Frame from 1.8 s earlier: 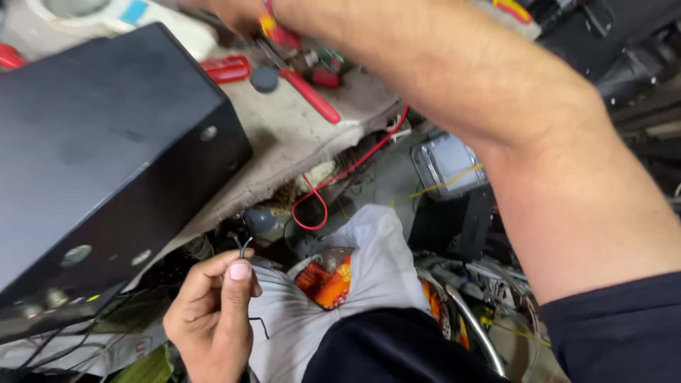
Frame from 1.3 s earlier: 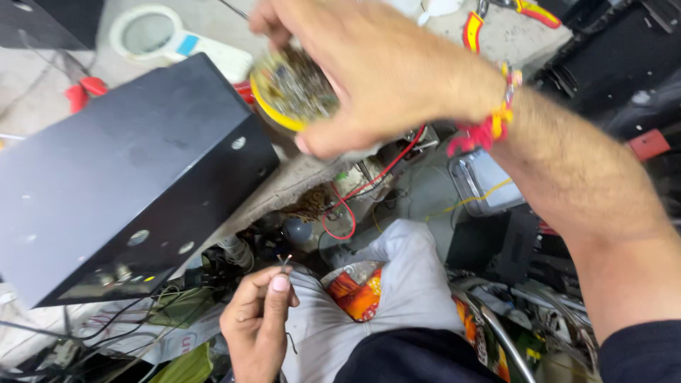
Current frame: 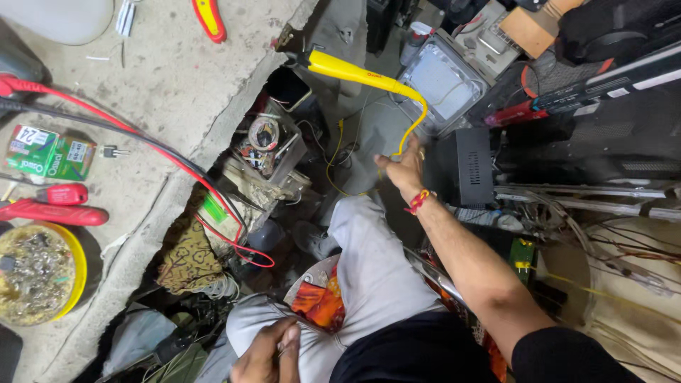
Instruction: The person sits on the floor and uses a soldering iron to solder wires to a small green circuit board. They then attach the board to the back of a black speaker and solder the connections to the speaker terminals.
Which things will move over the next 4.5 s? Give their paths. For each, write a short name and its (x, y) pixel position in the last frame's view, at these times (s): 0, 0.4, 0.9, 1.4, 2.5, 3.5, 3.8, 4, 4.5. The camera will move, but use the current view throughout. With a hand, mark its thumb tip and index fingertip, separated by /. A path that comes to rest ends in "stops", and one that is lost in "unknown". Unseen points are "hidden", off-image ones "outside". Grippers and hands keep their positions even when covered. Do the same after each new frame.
thin black wire: hidden hidden hidden hidden hidden hidden (260, 304) (245, 323) (239, 338)
yellow soldering iron with cord: (340, 68) (366, 59) (375, 64) (395, 59) (339, 92) (318, 92) stops
left hand: (286, 330)/(285, 316) (370, 243)/(369, 225) (352, 351)/(365, 358) (390, 292)/(376, 252) (301, 321)/(306, 305) (295, 284)/(292, 271) (260, 320)/(263, 304) (250, 342)/(235, 304) (240, 360)/(194, 329)
right hand: (378, 150)/(408, 130) (398, 238)/(382, 226) (420, 140)/(405, 150) (419, 243)/(417, 237) (332, 161)/(332, 153) (383, 140)/(369, 145) (377, 191)/(380, 181) (306, 298)/(299, 289) (253, 325)/(254, 324)

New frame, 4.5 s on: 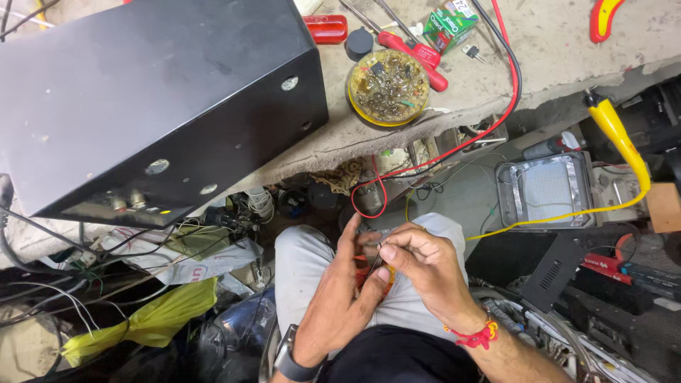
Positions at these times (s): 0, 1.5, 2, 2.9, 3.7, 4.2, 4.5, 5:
thin black wire: (378, 251) (398, 254) (385, 262) (373, 265) (360, 276) (348, 287) (355, 282) (358, 286)
left hand: (384, 269)/(356, 214) (395, 259)/(391, 251) (368, 270)/(372, 250) (364, 281)/(357, 268) (355, 278)/(342, 277) (339, 302)/(331, 276) (355, 301)/(337, 286) (352, 300)/(346, 293)
right hand: (387, 251)/(383, 251) (411, 259)/(404, 232) (403, 266)/(400, 275) (381, 271)/(375, 269) (366, 277)/(382, 274) (375, 267)/(399, 262) (371, 265)/(395, 259) (377, 297)/(362, 257)

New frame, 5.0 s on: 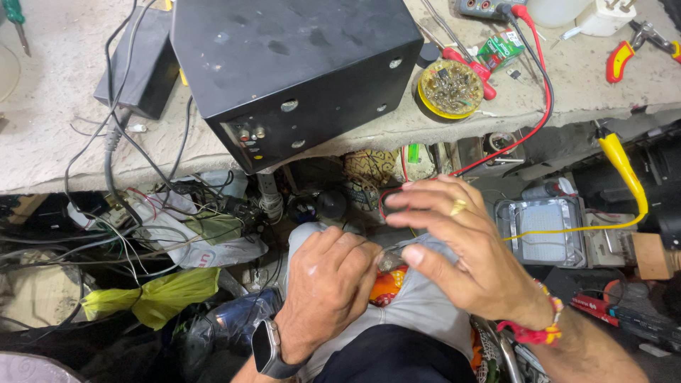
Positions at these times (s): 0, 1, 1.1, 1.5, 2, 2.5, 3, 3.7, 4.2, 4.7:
thin black wire: (385, 249) (386, 267) (387, 268) (374, 279) (352, 258) (374, 248) (382, 239) (389, 233) (383, 227) (378, 208)
left hand: (376, 263)/(375, 253) (374, 305)/(373, 289) (374, 308)/(371, 291) (367, 300)/(359, 291) (344, 263)/(336, 267) (385, 263)/(384, 247) (379, 247)/(388, 245) (379, 238)/(393, 253) (378, 234)/(390, 241) (373, 223)/(378, 220)
right hand: (406, 256)/(396, 219) (405, 283)/(409, 284) (402, 290)/(403, 291) (385, 292)/(392, 289) (364, 269)/(369, 263) (383, 255)/(380, 246) (391, 242)/(384, 231) (397, 234)/(387, 232) (394, 221)/(386, 223) (400, 214)/(397, 202)

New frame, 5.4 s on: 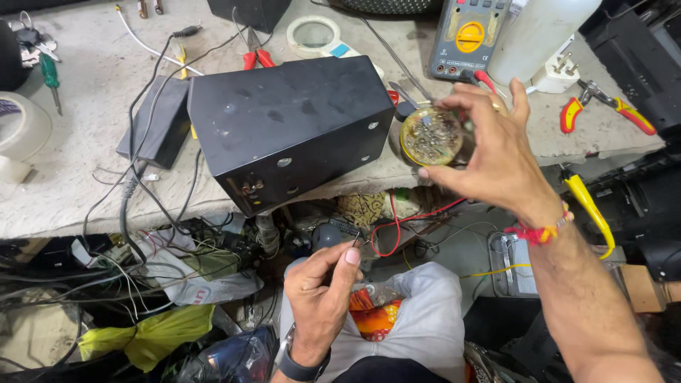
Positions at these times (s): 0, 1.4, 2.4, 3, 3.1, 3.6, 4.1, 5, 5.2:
round yellow flux tin: (432, 136) (392, 249) (387, 253) (474, 192) (528, 159) (551, 108) (552, 111) (554, 117) (554, 117)
thin black wire: (356, 240) (368, 244) (368, 244) (360, 253) (356, 256) (334, 240) (371, 228) (429, 167) (435, 168)
small green solder wire box: (470, 100) (470, 100) (470, 100) (470, 100) (470, 100) (470, 100) (495, 100) (420, 143) (423, 144)
left hand: (355, 252)/(357, 242) (369, 255)/(360, 250) (368, 255)/(359, 255) (357, 257)/(351, 253) (351, 262)/(346, 256) (328, 245)/(321, 242) (366, 232)/(361, 226) (423, 170)/(424, 183) (431, 175)/(427, 185)
right hand: (423, 176)/(446, 99) (406, 270)/(398, 231) (406, 280)/(394, 241) (454, 221)/(527, 165) (502, 181)/(593, 139) (535, 110)/(565, 63) (489, 117)/(502, 78) (446, 167)/(448, 153) (453, 183)/(449, 168)

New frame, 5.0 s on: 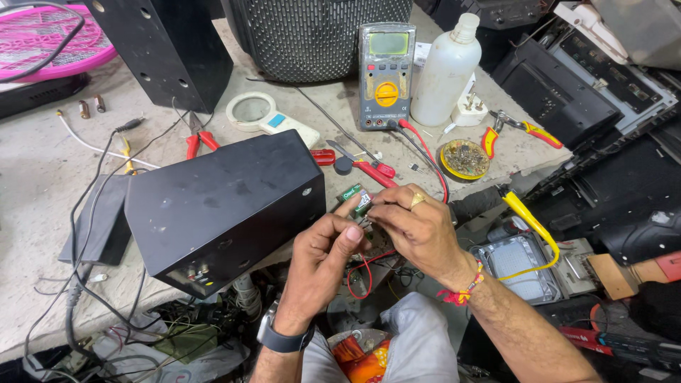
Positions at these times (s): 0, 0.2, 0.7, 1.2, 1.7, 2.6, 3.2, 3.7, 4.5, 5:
thin black wire: (362, 224) (366, 226) (353, 233) (376, 258) (380, 254) (377, 251) (375, 248) (372, 254) (307, 307) (293, 316)
yellow soldering iron with cord: (519, 207) (519, 207) (519, 207) (525, 204) (598, 251) (494, 205) (488, 207) (513, 201) (571, 132) (656, 142)
left hand: (356, 230)/(361, 239) (362, 233)/(363, 241) (351, 243)/(352, 247) (373, 266)/(371, 264) (378, 265)/(372, 262) (372, 259)/(371, 257) (373, 257)/(371, 253) (368, 263)/(366, 259) (308, 314)/(303, 310) (301, 320)/(298, 317)
right hand: (379, 221)/(375, 210) (389, 233)/(380, 222) (399, 263)/(404, 225) (562, 208)/(528, 206) (603, 253)/(594, 254) (491, 204)/(485, 205) (485, 206)/(476, 208) (516, 199)/(506, 204) (542, 121)/(554, 137) (638, 126)/(639, 147)

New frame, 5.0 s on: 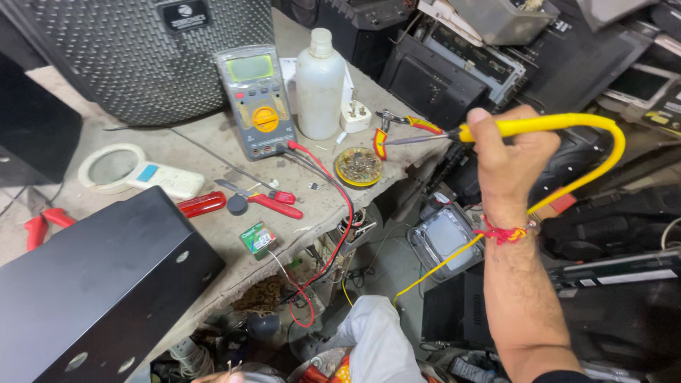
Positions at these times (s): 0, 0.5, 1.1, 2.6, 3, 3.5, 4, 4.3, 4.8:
thin black wire: (234, 366) hidden hidden outside outside outside outside outside outside
yellow soldering iron with cord: (494, 129) (479, 198) (419, 208) stops
black Sony speaker: (101, 293) (101, 293) (101, 293) (57, 332) outside outside outside outside outside
left hand: (243, 368)/(241, 365) (233, 378)/(230, 378) outside outside outside outside outside outside outside
right hand: (479, 117)/(486, 133) (471, 186)/(472, 197) (385, 240)/(391, 234) (128, 357)/(78, 222) outside outside (92, 320)/(0, 203) (74, 379)/(65, 223) outside/(119, 256)

